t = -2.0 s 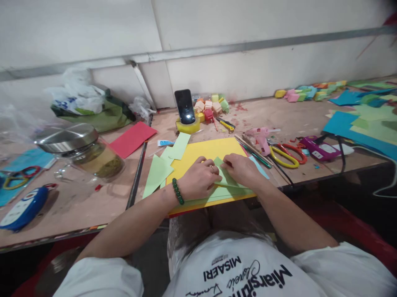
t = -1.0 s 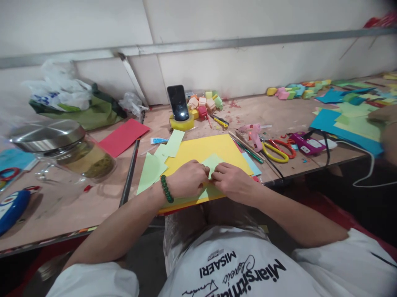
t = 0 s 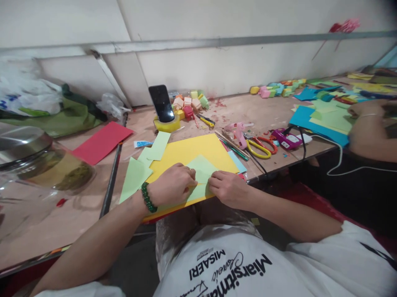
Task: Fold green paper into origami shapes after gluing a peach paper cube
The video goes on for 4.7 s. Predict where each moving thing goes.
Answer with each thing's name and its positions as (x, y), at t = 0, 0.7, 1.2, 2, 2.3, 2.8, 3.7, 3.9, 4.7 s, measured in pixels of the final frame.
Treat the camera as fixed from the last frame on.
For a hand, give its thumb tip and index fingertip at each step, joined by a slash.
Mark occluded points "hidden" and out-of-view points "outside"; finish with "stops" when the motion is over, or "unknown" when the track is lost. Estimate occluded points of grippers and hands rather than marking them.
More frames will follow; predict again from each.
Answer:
light green origami paper: (201, 171) (206, 173) (203, 170) (201, 168) (200, 170) (200, 182) (193, 184) (195, 182) (194, 151)
left hand: (186, 187)/(191, 193) (195, 184)/(191, 191) (201, 182)/(197, 187) (200, 179)/(195, 184) (199, 180)/(201, 177) (164, 199)/(174, 194) (177, 196)/(187, 190) (171, 198)/(182, 191) (185, 146)/(186, 157)
right hand: (210, 188)/(213, 192) (245, 187)/(235, 192) (216, 180)/(211, 182) (207, 178)/(210, 182) (210, 175)/(208, 181) (220, 184)/(212, 189) (224, 185)/(216, 187) (225, 183)/(217, 185) (221, 138)/(210, 138)

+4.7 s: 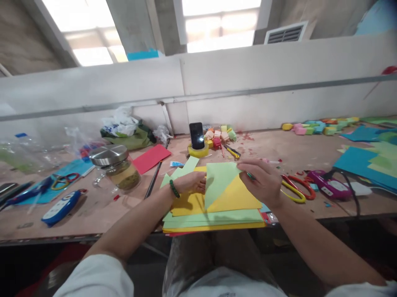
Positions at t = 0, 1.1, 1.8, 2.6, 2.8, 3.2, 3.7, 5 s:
light green origami paper: (218, 177) (207, 195) (215, 194) (220, 193) (219, 194) (218, 193) (219, 195) (216, 190)
left hand: (211, 172)/(210, 181) (211, 183)/(206, 191) (208, 185)/(212, 179) (202, 202)/(215, 199) (193, 202)/(205, 199) (182, 207)/(193, 199) (205, 200)/(203, 182) (196, 193)/(198, 189)
right hand: (243, 170)/(233, 169) (215, 185)/(213, 182) (219, 181)/(220, 184) (247, 211)/(238, 210) (252, 213)/(238, 209) (261, 219)/(242, 215) (258, 216)/(244, 215) (234, 195)/(234, 182)

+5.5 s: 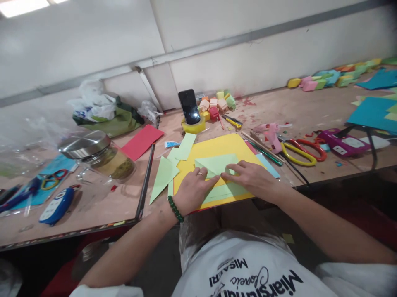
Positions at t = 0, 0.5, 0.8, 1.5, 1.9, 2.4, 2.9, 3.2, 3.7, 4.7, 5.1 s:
light green origami paper: (216, 164) (218, 166) (218, 164) (226, 178) (225, 177) (226, 170) (224, 170) (224, 169) (225, 170) (224, 175) (217, 172)
left hand: (204, 184)/(218, 176) (198, 179)/(194, 165) (201, 174)/(205, 172) (199, 188)/(210, 186) (197, 187)/(207, 187) (206, 173)/(202, 153) (207, 175)/(214, 161) (206, 186)/(217, 181) (206, 173)/(199, 155) (196, 187)/(206, 183) (200, 186)/(201, 192)
right hand: (234, 175)/(224, 174) (257, 176)/(242, 177) (255, 175)/(243, 170) (251, 185)/(237, 186) (244, 187)/(238, 189) (243, 178)/(244, 158) (241, 179)/(230, 175) (247, 183)/(233, 184) (261, 185)/(248, 185) (250, 183)/(237, 182) (239, 174)/(233, 168)

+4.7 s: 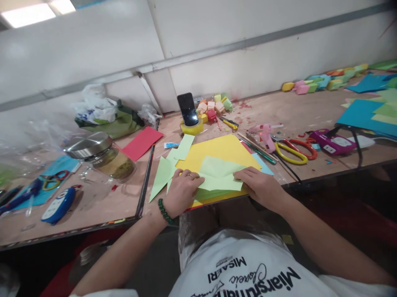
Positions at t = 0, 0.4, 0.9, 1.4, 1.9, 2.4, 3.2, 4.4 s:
light green origami paper: (221, 174) (215, 171) (214, 170) (214, 169) (210, 169) (209, 172) stops
left hand: (194, 186)/(204, 182) (198, 184)/(199, 190) (200, 190)/(213, 182) (199, 180)/(195, 163) (199, 183)/(207, 179) (212, 205)/(210, 192) (210, 200)/(208, 190) (210, 199)/(213, 189)
right hand: (245, 181)/(233, 181) (235, 173)/(229, 167) (226, 179)/(219, 181) (253, 176)/(238, 176) (232, 178)/(220, 176) (225, 180)/(224, 184) (216, 174)/(222, 176) (216, 180)/(220, 173)

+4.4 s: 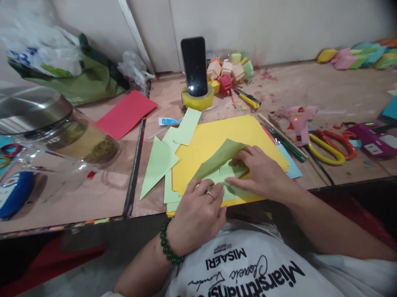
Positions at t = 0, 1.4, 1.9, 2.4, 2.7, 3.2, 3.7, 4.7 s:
light green origami paper: (221, 168) (222, 162) (217, 160) (221, 159) (222, 159) (225, 164) (226, 167) (223, 167)
left hand: (224, 204)/(228, 190) (227, 208)/(230, 194) (227, 205)/(229, 194) (225, 186)/(225, 185) (219, 187)/(221, 189) (211, 187)/(222, 180) (224, 206)/(231, 199) (224, 208)/(235, 200)
right hand: (228, 175)/(233, 166) (251, 166)/(250, 157) (233, 155)/(233, 155) (245, 171)/(237, 160) (253, 173)/(239, 162) (245, 183)/(239, 186) (251, 186)/(247, 186) (228, 168)/(235, 171)

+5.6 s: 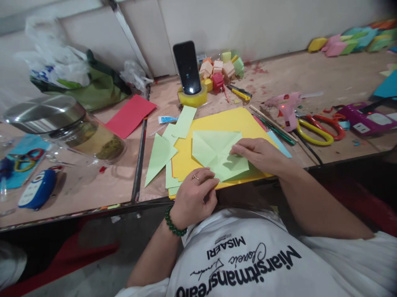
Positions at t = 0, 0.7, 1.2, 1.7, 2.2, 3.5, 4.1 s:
right hand: (231, 146)/(233, 158) (218, 152)/(220, 155) (249, 180)/(237, 169) (225, 157)/(231, 157) (223, 158)/(229, 159) (224, 164)/(223, 149) (247, 149)/(244, 132)

